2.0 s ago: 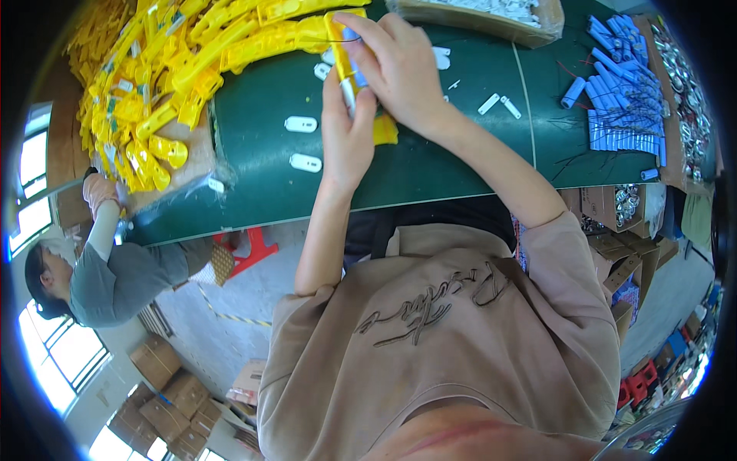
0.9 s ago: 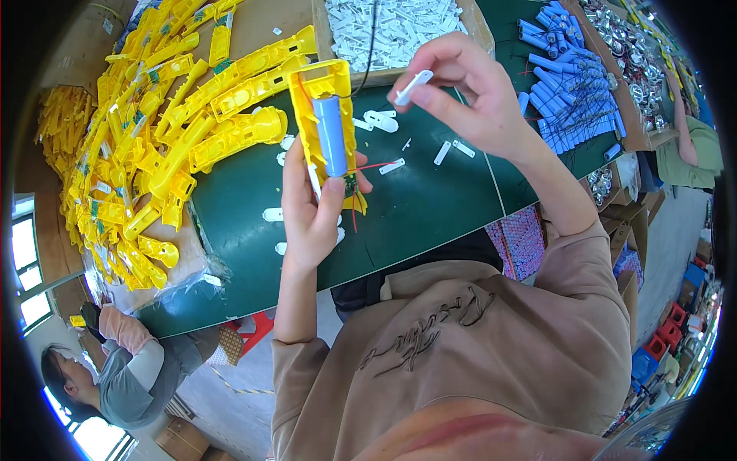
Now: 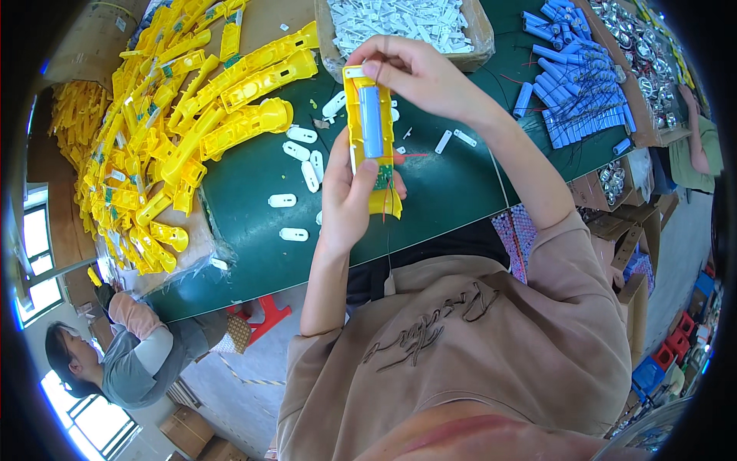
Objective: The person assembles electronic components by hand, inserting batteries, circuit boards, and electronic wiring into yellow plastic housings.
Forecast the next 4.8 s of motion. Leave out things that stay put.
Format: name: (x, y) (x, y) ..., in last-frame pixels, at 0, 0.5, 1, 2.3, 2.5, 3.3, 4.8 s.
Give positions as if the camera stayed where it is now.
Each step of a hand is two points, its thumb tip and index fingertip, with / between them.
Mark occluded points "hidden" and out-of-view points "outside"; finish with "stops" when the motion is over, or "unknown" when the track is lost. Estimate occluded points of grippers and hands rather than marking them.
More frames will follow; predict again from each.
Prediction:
yellow plastic housing: (372, 138) outside outside outside outside outside hidden
blue battery with wires: (371, 120) (412, 2) outside outside outside hidden hidden
small white plastic clip: (356, 71) outside hidden hidden hidden hidden hidden
yellow plastic housing: hidden hidden hidden (156, 82) (149, 99) (236, 93) (376, 109)
white oval part on wires: hidden hidden hidden (225, 102) (300, 137) (476, 94) (375, 154)
left hand: (371, 155)/(370, 121) (386, 38)/(364, 9) (265, 51)/(262, 30) (193, 100)/(151, 43) (154, 153)/(166, 46) (233, 120)/(237, 88) (371, 133)/(364, 98)
right hand: (366, 71)/(351, 65) outside outside (251, 120)/(234, 50) (289, 136)/(262, 119) (484, 75)/(376, 56) (414, 99)/(401, 82)

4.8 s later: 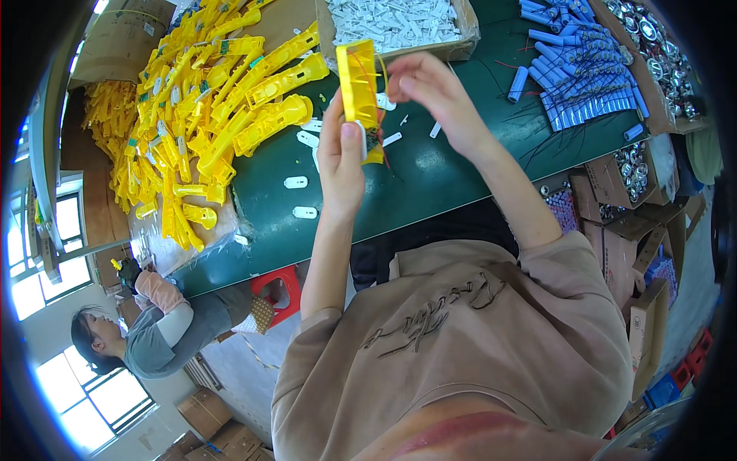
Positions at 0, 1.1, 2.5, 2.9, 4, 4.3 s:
yellow plastic housing: (360, 101) (367, 59) (372, 89) (359, 82) (341, 79) (344, 79)
white oval part on wires: (362, 141) (349, 74) (368, 104) (345, 94) (342, 119) (345, 123)
blue battery with wires: (518, 83) hidden (368, 73) (348, 64) (344, 82) (349, 84)
small white plastic clip: hidden hidden hidden hidden (379, 36) (384, 20)
left hand: (354, 122)/(352, 93) (366, 75)/(364, 52) (379, 96)/(372, 68) (359, 91)/(361, 71) (360, 108)/(333, 74) (366, 110)/(335, 75)
right hand: (388, 89)/(379, 76) (472, 79)/(456, 65) (371, 58)/(374, 50) (368, 47)/(372, 20) (392, 33)/(382, 16) (393, 26)/(374, 15)

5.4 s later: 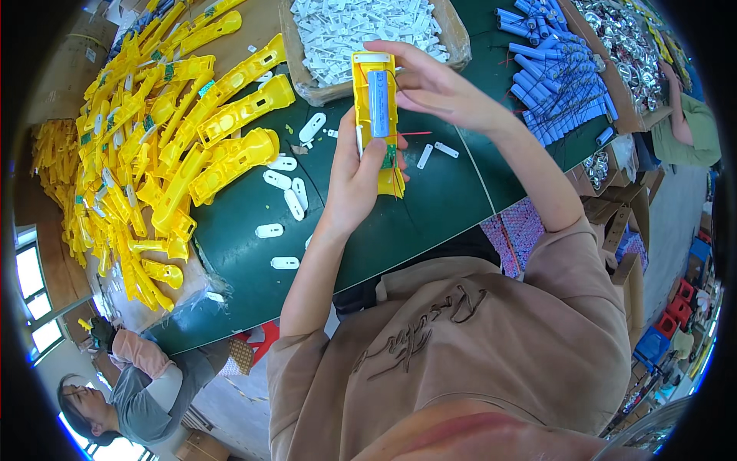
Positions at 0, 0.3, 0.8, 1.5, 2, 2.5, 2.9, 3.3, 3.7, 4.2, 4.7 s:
yellow plastic housing: (378, 123) (382, 119) outside outside outside outside outside outside outside outside hidden
blue battery with wires: (378, 104) (382, 97) outside outside outside outside outside outside outside hidden hidden
yellow plastic housing: hidden hidden hidden hidden (180, 80) (116, 108) (180, 28) (149, 126) (105, 208) (132, 224) (348, 189)
white oval part on wires: hidden hidden hidden hidden hidden hidden (282, 180) (325, 186) (383, 195) (484, 215) (378, 152)
left hand: (383, 141)/(376, 105) (388, 136)/(369, 96) (196, 94)/(191, 81) (142, 72)/(140, 63) (171, 156)/(164, 144) (104, 143)/(89, 127) (137, 66)/(179, 35) (77, 188)/(128, 69) (110, 279)/(117, 152) (130, 279)/(154, 182) (336, 226)/(346, 199)
right hand: (392, 81)/(368, 50) (381, 90)/(369, 48) outside outside (209, 72)/(208, 55) (173, 12)/(148, 16) unknown

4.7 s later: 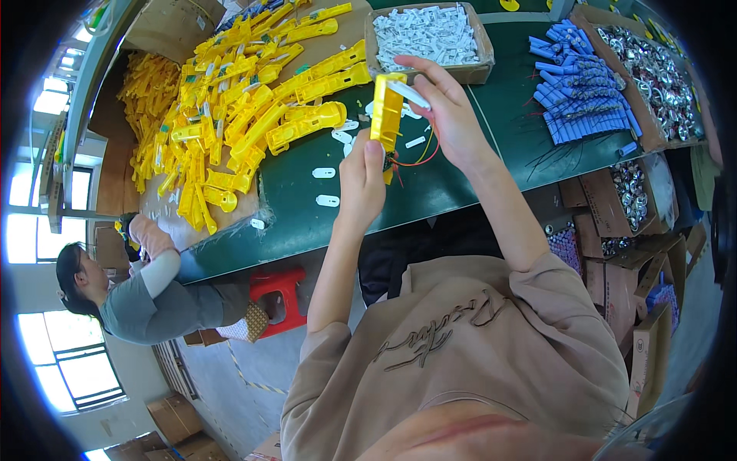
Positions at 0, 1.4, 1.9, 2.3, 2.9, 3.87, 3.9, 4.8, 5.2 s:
yellow plastic housing: (387, 121) (399, 143) (362, 131) (363, 129) (355, 138) (353, 124) (353, 123) (375, 97) (375, 103)
white oval part on wires: (408, 93) hidden (345, 144) (358, 148) hidden hidden hidden (361, 114) (363, 122)
left hand: (373, 138)/(386, 135) (382, 153)/(378, 124) (352, 145)/(361, 127) (363, 142)/(359, 121) (358, 150)/(351, 129) (345, 137)/(349, 119) (343, 135)/(348, 118) (379, 112)/(373, 91) (379, 120)/(374, 98)
right hand: (414, 73)/(394, 59) (394, 125)/(395, 97) (393, 167)/(392, 151) (397, 162)/(397, 157) (430, 134)/(423, 127) (374, 153)/(383, 152) (374, 152)/(382, 150) (539, 93)/(537, 86) (538, 99)/(538, 90)

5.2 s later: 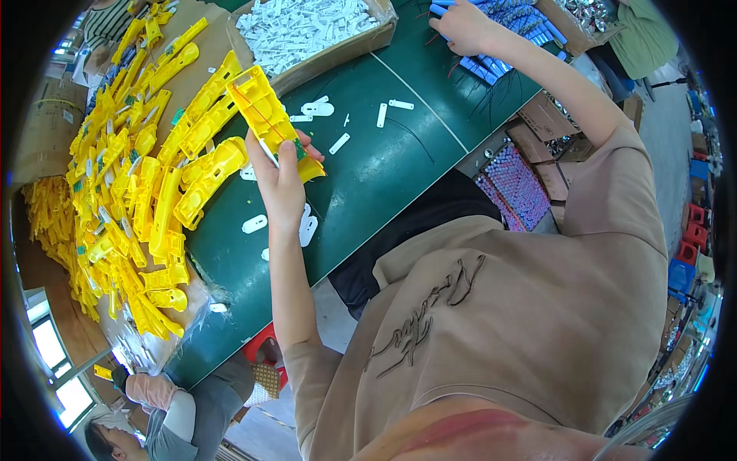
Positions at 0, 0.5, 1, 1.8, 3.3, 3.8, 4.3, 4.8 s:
yellow plastic housing: (273, 123) (278, 124) (282, 127) (286, 128) (283, 128) (285, 135) (276, 135) (272, 127)
blue battery with wires: hidden (438, 41) (409, 53) (362, 70) (282, 107) (275, 120) (261, 117) (268, 118)
left hand: (287, 142)/(269, 118) (284, 140)/(278, 118) (287, 141)/(284, 117) (297, 143)/(288, 117) (295, 137)/(284, 117) (298, 139)/(288, 120) (284, 141)/(283, 125) (295, 144)/(262, 123)
right hand: (449, 40)/(445, 31) (436, 37)/(430, 26) (417, 51)/(400, 41) (360, 64)/(346, 41) (273, 100)/(274, 86) (264, 108)/(266, 97) (284, 86)/(276, 67) (269, 126)/(284, 110)

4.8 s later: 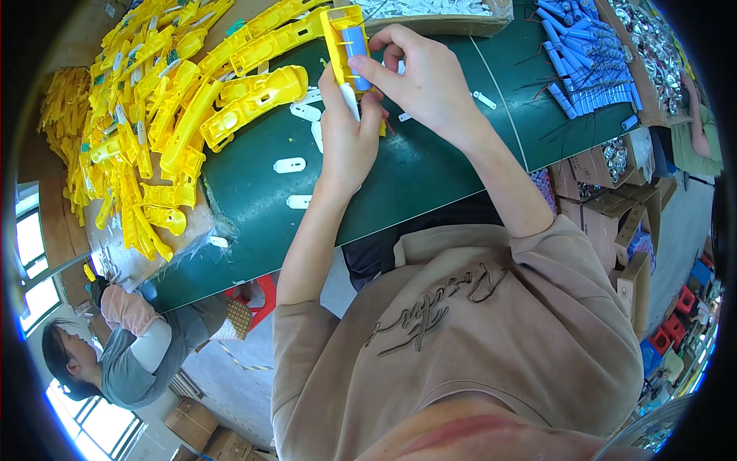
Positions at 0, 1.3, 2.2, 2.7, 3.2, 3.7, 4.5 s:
yellow plastic housing: (351, 69) (330, 65) (351, 73) (364, 75) (358, 77) (337, 67) (367, 76)
white oval part on wires: (350, 101) (326, 79) (342, 93) (355, 94) (353, 96) (321, 95) (357, 125)
blue battery with wires: (357, 58) (472, 69) (465, 77) (371, 52) (358, 60) (330, 55) (373, 81)
left hand: (370, 95)/(341, 60) (327, 81)/(327, 54) (363, 90)/(354, 64) (373, 93)/(368, 65) (366, 88)/(358, 62) (339, 91)/(343, 73) (379, 114)/(365, 73)
right hand: (354, 66)/(373, 56) (357, 90)/(365, 87) (459, 76)/(452, 49) (358, 55)/(368, 32) (347, 57)/(352, 37) outside (432, 36)/(423, 25)

